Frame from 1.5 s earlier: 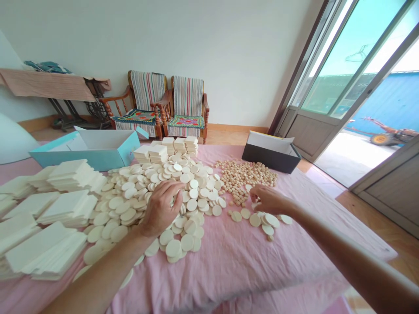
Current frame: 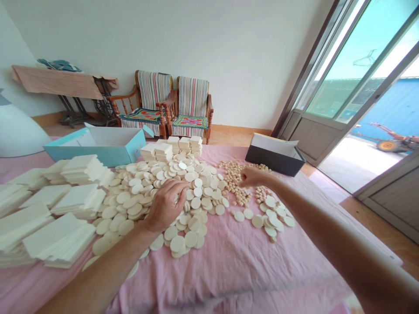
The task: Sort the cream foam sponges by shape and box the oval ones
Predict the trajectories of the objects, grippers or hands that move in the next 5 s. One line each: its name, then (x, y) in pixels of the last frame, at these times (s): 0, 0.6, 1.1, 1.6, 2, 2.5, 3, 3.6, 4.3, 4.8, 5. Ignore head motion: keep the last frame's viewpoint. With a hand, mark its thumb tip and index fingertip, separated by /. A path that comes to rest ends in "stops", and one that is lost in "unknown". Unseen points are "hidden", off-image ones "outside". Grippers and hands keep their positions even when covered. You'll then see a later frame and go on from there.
couple of round cream sponges: (244, 215) (244, 215) (244, 214) (242, 217) (202, 176) hidden hidden hidden hidden hidden hidden
round cream sponge: hidden hidden hidden hidden hidden hidden hidden hidden (275, 215) (229, 178) (191, 166)
right hand: (242, 187)/(245, 186) (239, 202)/(242, 201) (249, 214)/(249, 211) (244, 220)/(245, 215) (207, 182)/(208, 178) (252, 205)/(256, 206) (254, 219)/(256, 216) (262, 198)/(270, 201) (274, 221)/(270, 215) (226, 183)/(229, 179) (190, 170)/(194, 163)

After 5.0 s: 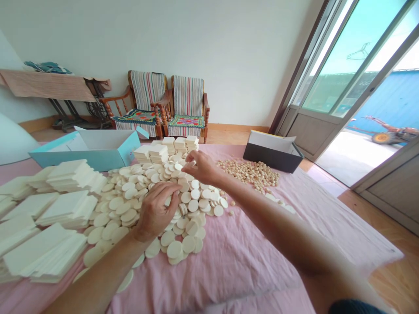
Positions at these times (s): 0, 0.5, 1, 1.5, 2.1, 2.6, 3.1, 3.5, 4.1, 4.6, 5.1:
round cream sponge: hidden (269, 199) (271, 199) (217, 174) hidden hidden hidden hidden hidden hidden hidden
few round cream sponges: hidden hidden hidden hidden (289, 210) (289, 208) (287, 205) (285, 202) (282, 199) (192, 165) hidden
right hand: (186, 171)/(189, 164) (262, 192)/(268, 193) (270, 201)/(272, 199) (219, 178)/(219, 179) (271, 195)/(272, 196) (289, 210)/(292, 209) (280, 209)/(281, 207) (289, 187)/(286, 187) (278, 200)/(281, 197) (194, 168)/(194, 166) (256, 187)/(259, 189)

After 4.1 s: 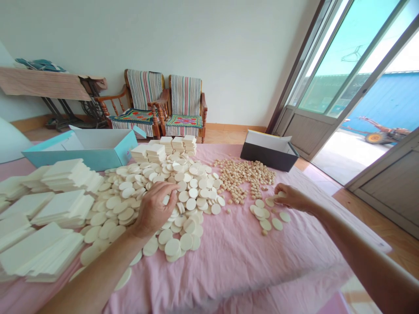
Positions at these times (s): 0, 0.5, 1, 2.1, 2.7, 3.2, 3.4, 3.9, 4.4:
few round cream sponges: (278, 197) (190, 164) hidden hidden hidden hidden hidden hidden hidden
round cream sponge: hidden hidden (259, 212) (260, 208) (220, 181) hidden hidden hidden hidden
small stack of round cream sponges: hidden hidden hidden hidden hidden (270, 220) (270, 220) (268, 212) (267, 213)
right hand: (274, 198)/(277, 195) (191, 167)/(191, 165) (253, 185)/(255, 188) (260, 214)/(255, 208) (222, 185)/(220, 184) (228, 173)/(229, 174) (258, 197)/(260, 198) (268, 209)/(265, 207) (267, 216)/(264, 212)

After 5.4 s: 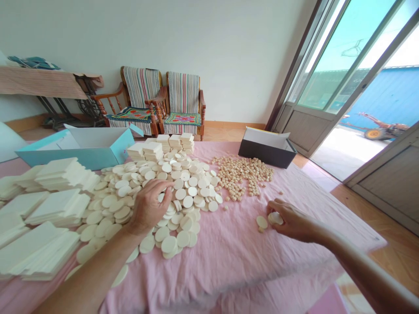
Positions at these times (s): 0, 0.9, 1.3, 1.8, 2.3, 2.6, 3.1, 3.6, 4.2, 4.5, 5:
small stack of round cream sponges: (273, 219) (262, 214) (239, 185) hidden hidden hidden hidden hidden hidden hidden hidden
right hand: (278, 223)/(272, 219) (265, 223)/(258, 217) (242, 192)/(236, 189) (223, 180)/(227, 182) (258, 208)/(254, 208) (223, 208)/(217, 194) (220, 201)/(220, 194) (230, 188)/(231, 187) (216, 182)/(216, 175) (231, 174)/(230, 175) (208, 165)/(204, 165)

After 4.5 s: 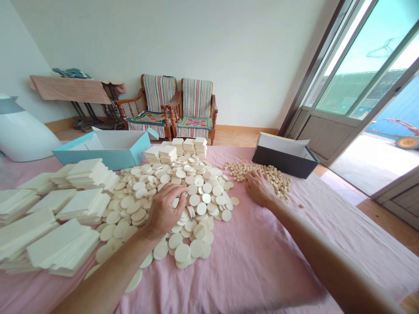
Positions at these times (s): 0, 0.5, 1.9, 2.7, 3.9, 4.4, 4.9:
left hand: (183, 194)/(190, 191) (183, 195)/(190, 192) (191, 207)/(201, 205) (132, 216)/(146, 213) (50, 159)/(63, 155) (68, 150)/(71, 144) (94, 139)/(95, 131)
right hand: (246, 181)/(245, 182) (221, 170)/(217, 170) (231, 196)/(229, 197) (235, 195)/(235, 194) (238, 194)/(238, 193) (237, 195)/(238, 193) (249, 177)/(247, 176)

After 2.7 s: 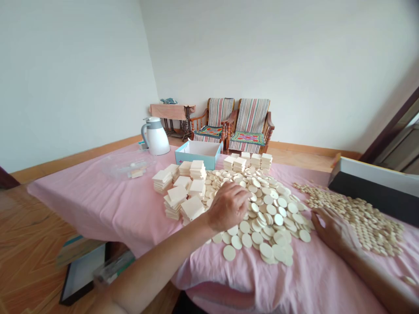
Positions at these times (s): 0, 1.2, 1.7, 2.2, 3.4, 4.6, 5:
black shoebox with white interior: (376, 189) (376, 189) (376, 189) (376, 189) (376, 150) (355, 172) (339, 161)
left hand: (246, 200)/(253, 201) (187, 155)/(189, 154) (187, 150)/(187, 147) (203, 146)/(202, 140) (265, 175)/(266, 171) unknown
right hand: (311, 215)/(311, 214) (316, 215)/(315, 215) (313, 216)/(313, 214) (331, 200)/(328, 199) (372, 185)/(363, 185) (371, 228)/(357, 221) (349, 204)/(340, 201)

